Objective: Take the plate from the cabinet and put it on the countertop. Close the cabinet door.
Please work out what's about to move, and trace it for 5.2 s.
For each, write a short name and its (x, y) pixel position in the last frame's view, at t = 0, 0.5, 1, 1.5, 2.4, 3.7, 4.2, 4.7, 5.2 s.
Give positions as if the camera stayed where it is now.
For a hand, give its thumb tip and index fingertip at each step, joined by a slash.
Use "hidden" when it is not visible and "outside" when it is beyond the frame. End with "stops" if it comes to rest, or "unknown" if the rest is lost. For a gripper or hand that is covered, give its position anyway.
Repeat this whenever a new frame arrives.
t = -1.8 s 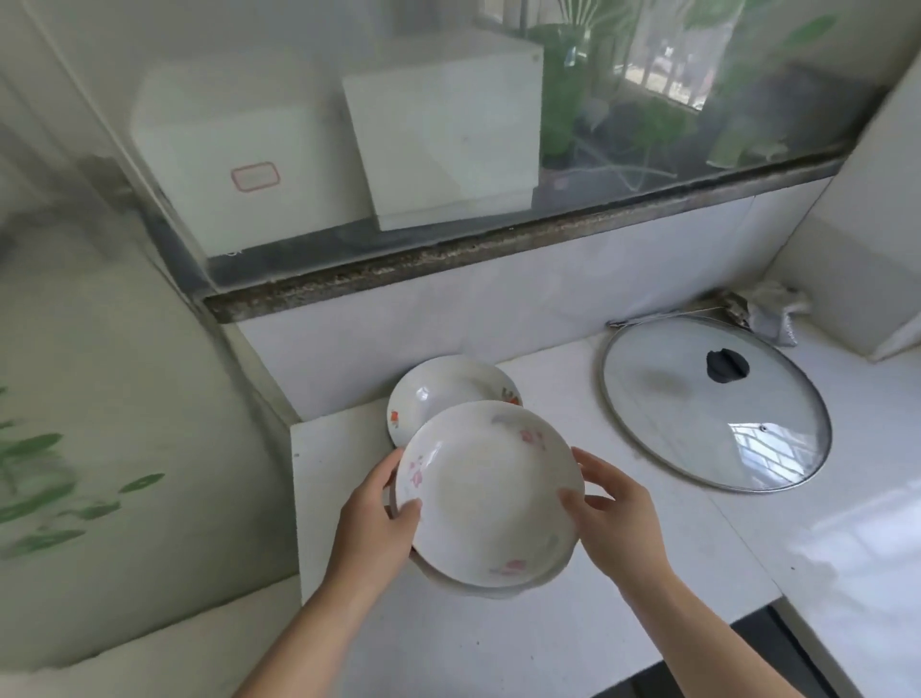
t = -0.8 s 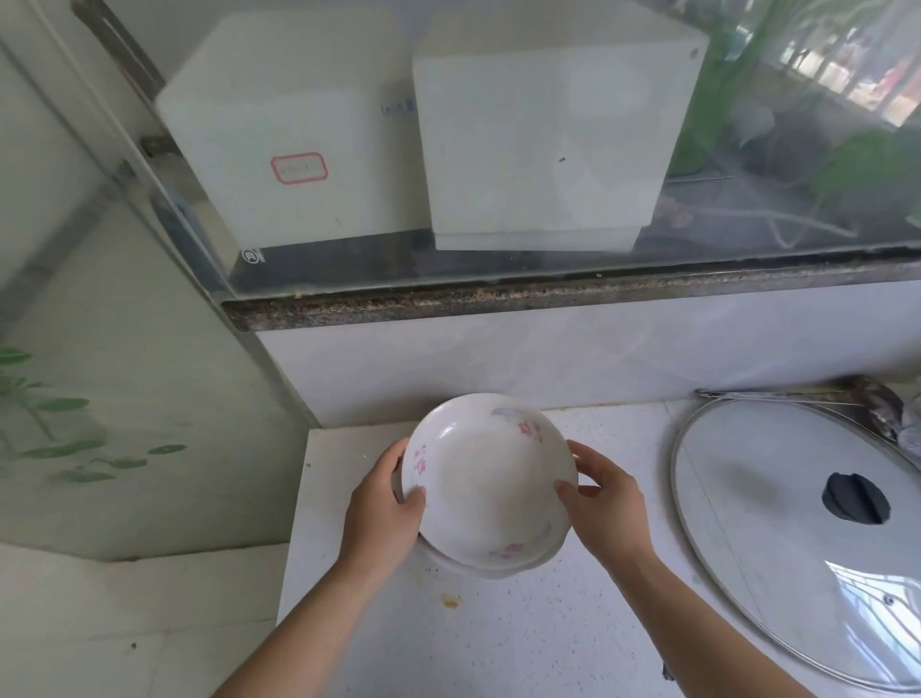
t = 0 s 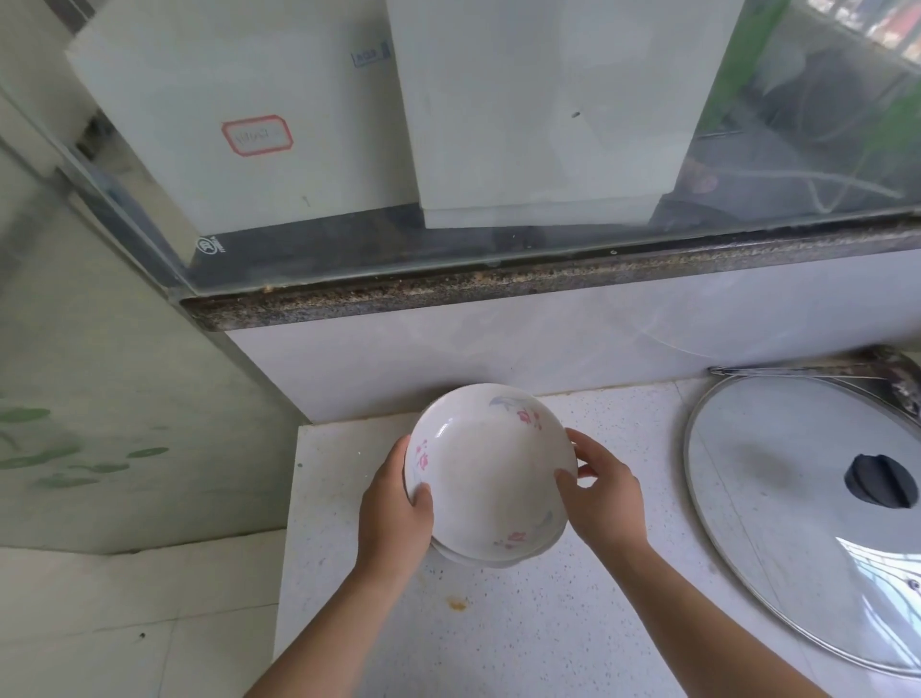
left hand: (423, 485)/(419, 432) (413, 481)/(412, 429) (413, 484)/(412, 434) (420, 485)/(413, 436) (453, 510)/(446, 454) (424, 565)/(429, 511) (407, 652)/(388, 575) outside unknown
right hand: (564, 471)/(555, 432) (557, 471)/(549, 427) (563, 473)/(548, 430) (563, 473)/(548, 432) (542, 495)/(543, 455) (482, 606)/(491, 542) (478, 687)/(474, 595) outside outside

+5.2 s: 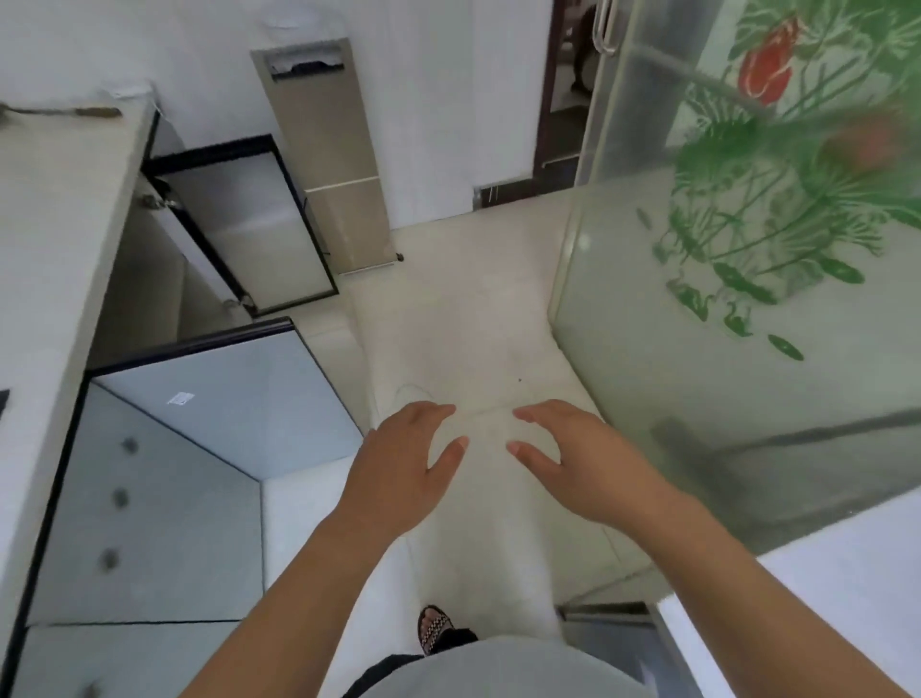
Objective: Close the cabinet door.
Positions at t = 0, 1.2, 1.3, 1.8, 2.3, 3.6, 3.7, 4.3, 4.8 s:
black-framed gray cabinet door: (233, 396) (233, 396) (233, 396) (224, 411) (231, 402) (187, 373) (183, 374) (172, 376) (165, 344)
left hand: (465, 434)/(458, 401) (249, 301)/(240, 297) (243, 302)/(234, 296) (240, 330)/(227, 313) (237, 317)/(225, 293) (170, 264)/(141, 248) (166, 267)/(135, 249) (154, 262)/(113, 257) (154, 231)/(115, 227)
right hand: (507, 436)/(508, 397) (274, 277)/(270, 273) (265, 283)/(261, 280) (263, 317)/(258, 312) (264, 297)/(260, 297) (188, 240)/(163, 235) (191, 243)/(165, 238) (166, 240)/(126, 237) (159, 202)/(131, 199)

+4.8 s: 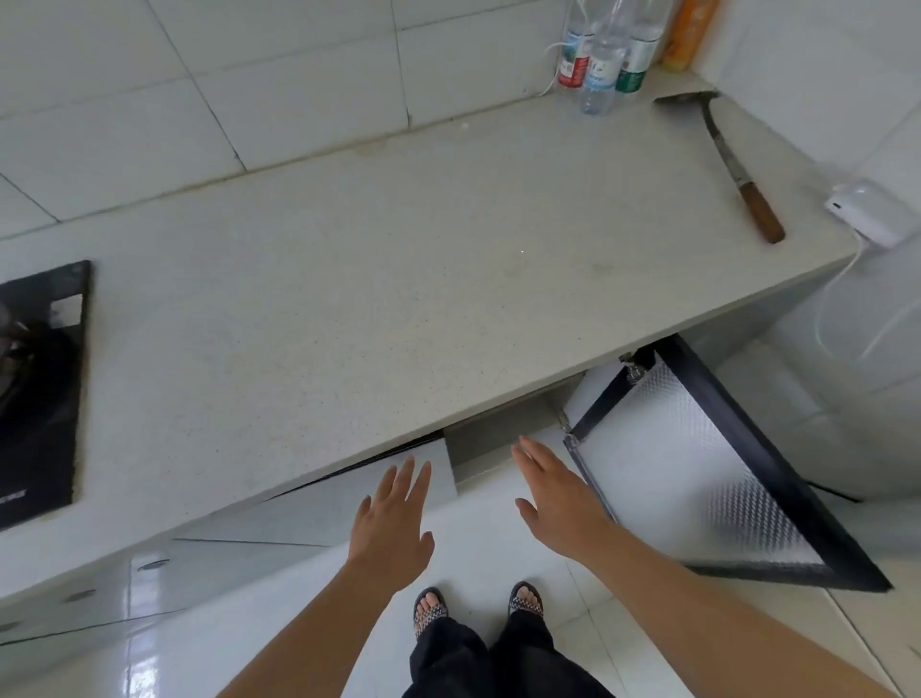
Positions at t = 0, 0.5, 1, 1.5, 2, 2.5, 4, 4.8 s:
black-framed gray cabinet door with silver lining: (698, 475) (698, 475) (685, 465) (674, 452) (675, 461) (650, 473) (585, 421) (560, 398)
left hand: (433, 521)/(426, 454) (612, 466)/(636, 413) (797, 518)/(815, 472) (802, 529)/(834, 490) (766, 548)/(813, 505) (679, 567)/(717, 521) (546, 495)/(524, 436) (518, 469)/(495, 409)
right hand: (515, 491)/(513, 435) (722, 521)/(752, 479) (908, 581)/(914, 557) (901, 588)/(885, 568) (857, 607)/(847, 573) (739, 620)/(724, 585) (649, 491)/(591, 424) (631, 475)/(580, 414)

